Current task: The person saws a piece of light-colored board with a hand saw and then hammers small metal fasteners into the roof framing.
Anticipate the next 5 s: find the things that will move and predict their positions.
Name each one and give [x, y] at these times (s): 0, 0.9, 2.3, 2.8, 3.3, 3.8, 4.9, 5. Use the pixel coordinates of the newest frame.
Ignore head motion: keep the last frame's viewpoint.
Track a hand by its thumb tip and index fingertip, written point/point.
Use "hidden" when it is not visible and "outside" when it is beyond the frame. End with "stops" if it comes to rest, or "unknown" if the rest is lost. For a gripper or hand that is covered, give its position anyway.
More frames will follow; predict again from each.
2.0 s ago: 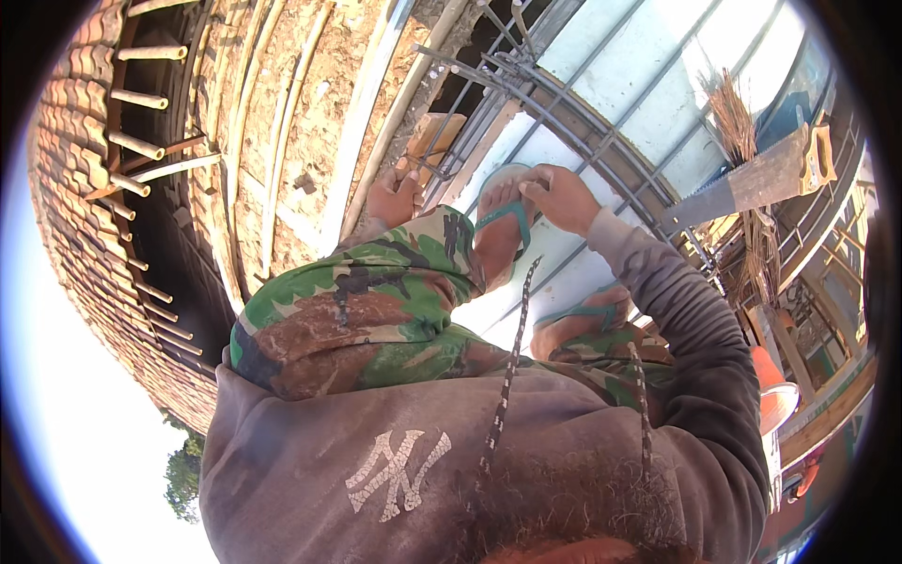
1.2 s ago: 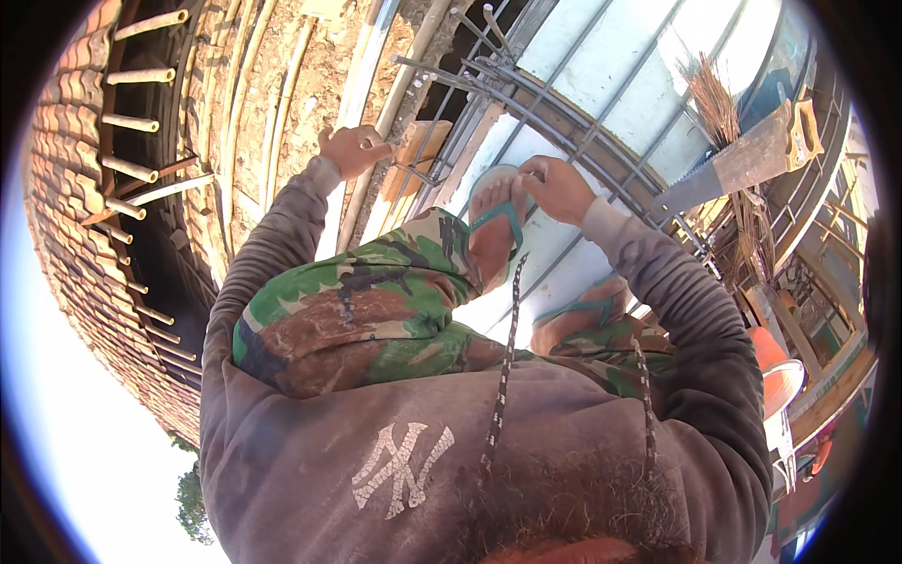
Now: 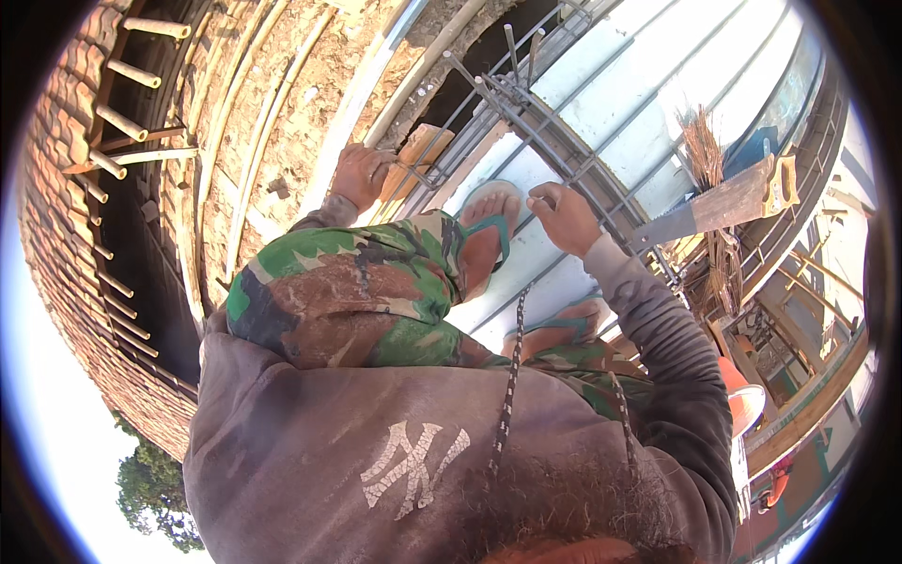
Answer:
light grey rectangular board: hidden hidden [723, 461] [723, 461] [723, 461] [723, 461] [721, 491] [726, 488]
left hand: [387, 167]/[393, 159] [389, 212]/[370, 214] [355, 149]/[339, 155] outside [502, 30]/[493, 28] [498, 34]/[492, 29] [493, 24]/[486, 21] [488, 20]/[482, 17]
right hand: [532, 202]/[535, 200] [678, 264]/[677, 251] [804, 337]/[797, 321] [717, 409]/[701, 394] [657, 422]/[653, 416] [686, 412]/[684, 405] [696, 475]/[697, 468] [700, 477]/[701, 470]

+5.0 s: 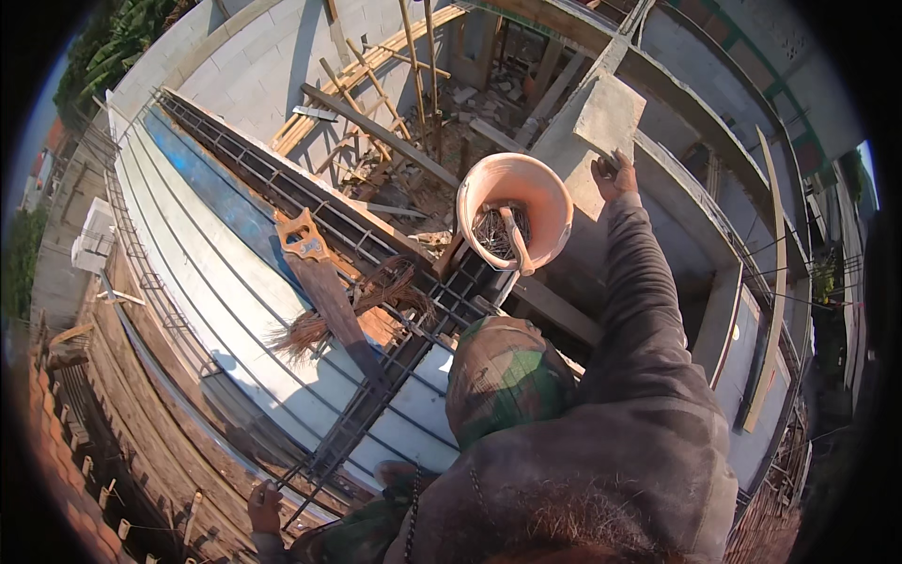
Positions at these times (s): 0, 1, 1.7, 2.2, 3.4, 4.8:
light grey rectangular board: [610, 116] [282, 97] [203, 481] [280, 477] [282, 450] [259, 431]
left hand: [270, 484]/[270, 481] [187, 352]/[211, 320] [164, 500]/[165, 500] [270, 479]/[270, 481] [291, 457]/[291, 467] [305, 457]/[303, 459]
right hand: [622, 150]/[615, 152] [438, 155]/[418, 148] [312, 294]/[317, 290] [342, 336]/[348, 322] [356, 323]/[360, 308] [361, 333]/[362, 318]

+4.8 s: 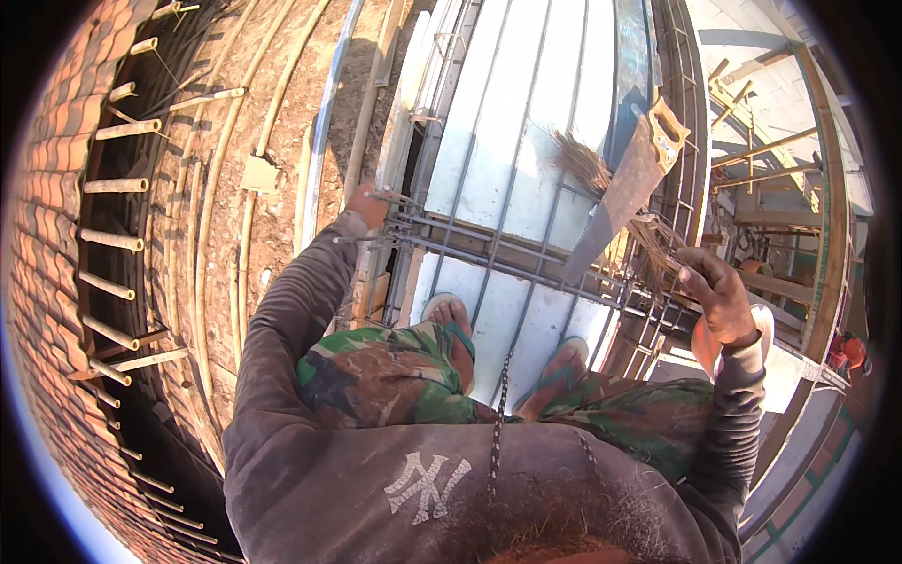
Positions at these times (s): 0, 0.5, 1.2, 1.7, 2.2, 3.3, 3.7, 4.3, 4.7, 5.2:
light grey rectangular board: [399, 127] [412, 130] [350, 124] [326, 164] [324, 175] [372, 213] [381, 209] [384, 204] [378, 209] [382, 211]
left hand: [395, 191]/[389, 190] [389, 195]/[392, 190] [316, 160]/[313, 169] [301, 198]/[315, 208] [318, 219]/[318, 218] [352, 298]/[348, 288] [357, 301]/[351, 286] [360, 299]/[352, 282] [359, 297]/[354, 280] [365, 280]/[353, 275]
right hand: [688, 277]/[685, 263] [682, 294]/[679, 277] [687, 287]/[683, 270] [499, 326]/[501, 319] [326, 288]/[332, 258] [523, 291]/[523, 274] [523, 309]/[522, 292] [529, 311]/[526, 294] [530, 309]/[529, 293] [520, 329]/[517, 313]

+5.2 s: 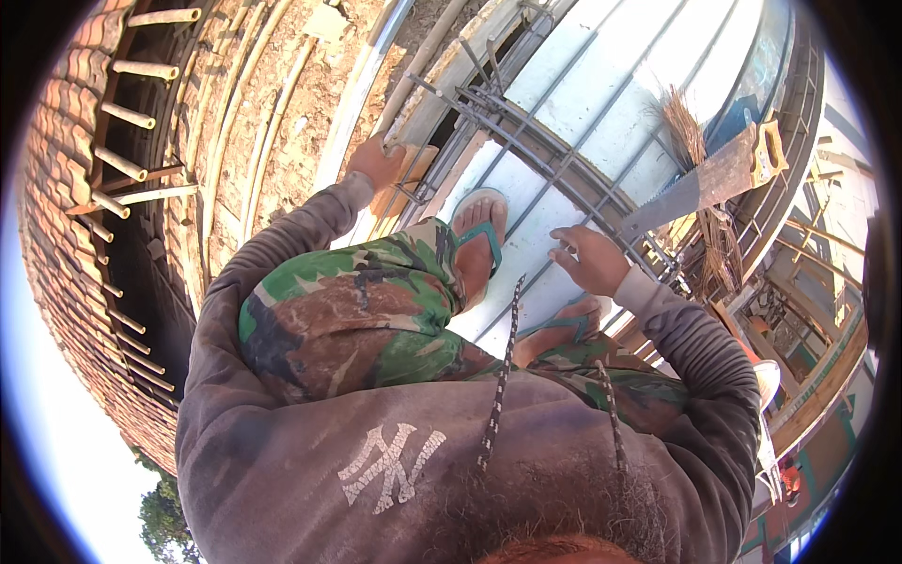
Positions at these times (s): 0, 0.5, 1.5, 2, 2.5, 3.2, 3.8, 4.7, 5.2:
light grey rectangular board: [444, 82] [442, 78] outside outside outside outside [475, 34] stops
hand saw with wooden handle: [716, 178] [716, 178] [709, 171] [737, 198] [832, 394] hidden [518, 40] [463, 45] [473, 57]
left hand: [402, 147]/[389, 139] [402, 143]/[384, 142] [224, 33]/[230, 31] outside unknown
right hand: [555, 256]/[556, 237] [554, 259]/[556, 242] [769, 186]/[768, 153] [812, 259]/[819, 233] [782, 448]/[773, 442] [814, 406]/[834, 343] [620, 213]/[630, 196] [560, 159]/[569, 146] [561, 199]/[574, 182]

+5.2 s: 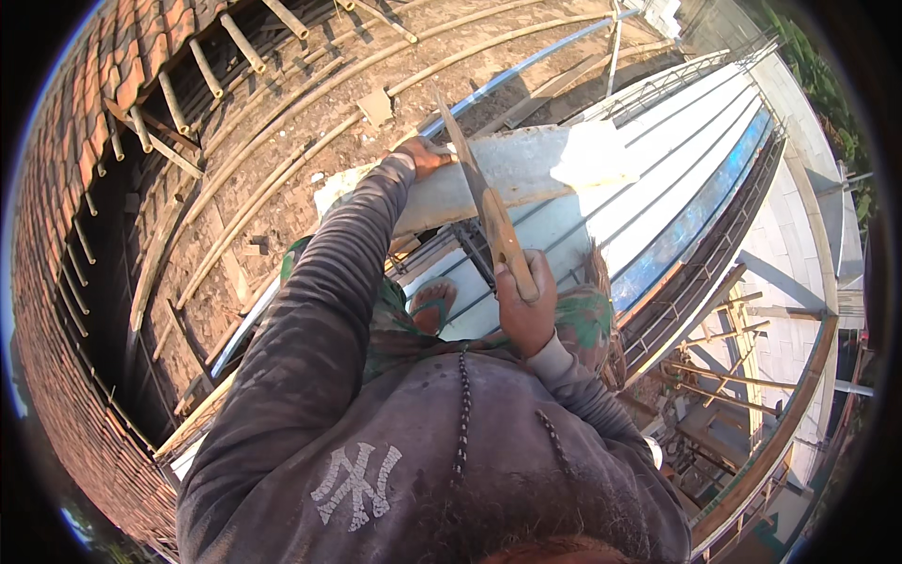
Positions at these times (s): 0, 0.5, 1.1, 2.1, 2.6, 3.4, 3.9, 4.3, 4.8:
hand saw with wooden handle: [485, 195] [476, 176] [478, 180] [484, 171] [483, 174] [503, 241] [498, 229] [503, 236] [499, 237]
left hand: [449, 161]/[429, 153] [447, 151]/[425, 149] [450, 140]/[429, 149] [448, 137]/[429, 148] [442, 140]/[427, 149] [439, 145]/[429, 147] [434, 148]/[430, 149] stops
right hand: [501, 268]/[509, 263] [494, 237]/[498, 236] [502, 246]/[505, 245] [511, 243]/[514, 243] [511, 248]/[515, 246] [535, 316]/[536, 308] stops

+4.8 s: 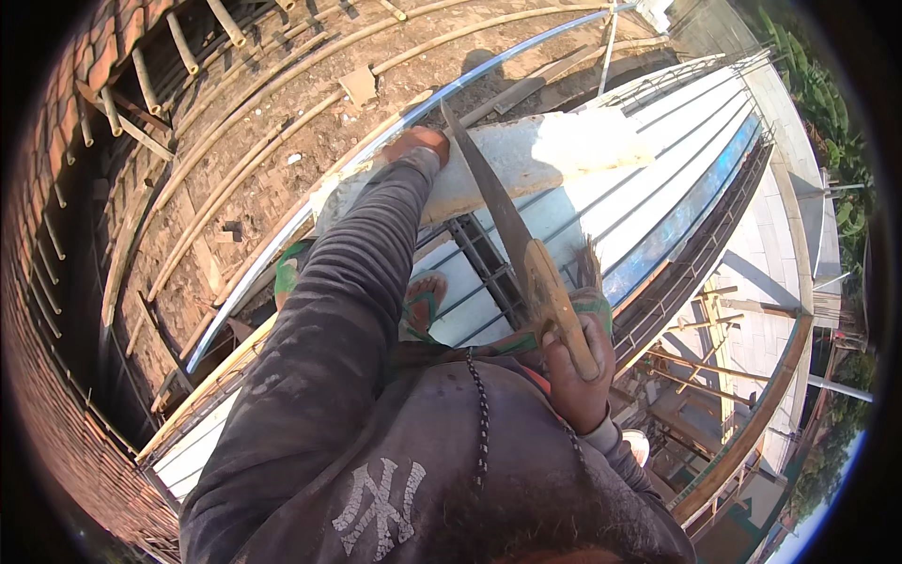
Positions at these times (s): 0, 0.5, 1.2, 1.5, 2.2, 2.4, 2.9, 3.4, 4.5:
hand saw with wooden handle: [520, 243] [520, 239] [507, 178] [528, 245] [494, 164] [507, 209] [521, 235] [523, 240] [522, 256]
right hand: [551, 322]/[553, 318] [556, 321]/[559, 319] [535, 257]/[538, 249] [559, 323]/[563, 315] [524, 235]/[529, 235] [536, 292]/[542, 291] [547, 321]/[554, 316] [543, 323]/[547, 318] [550, 340]/[556, 332]

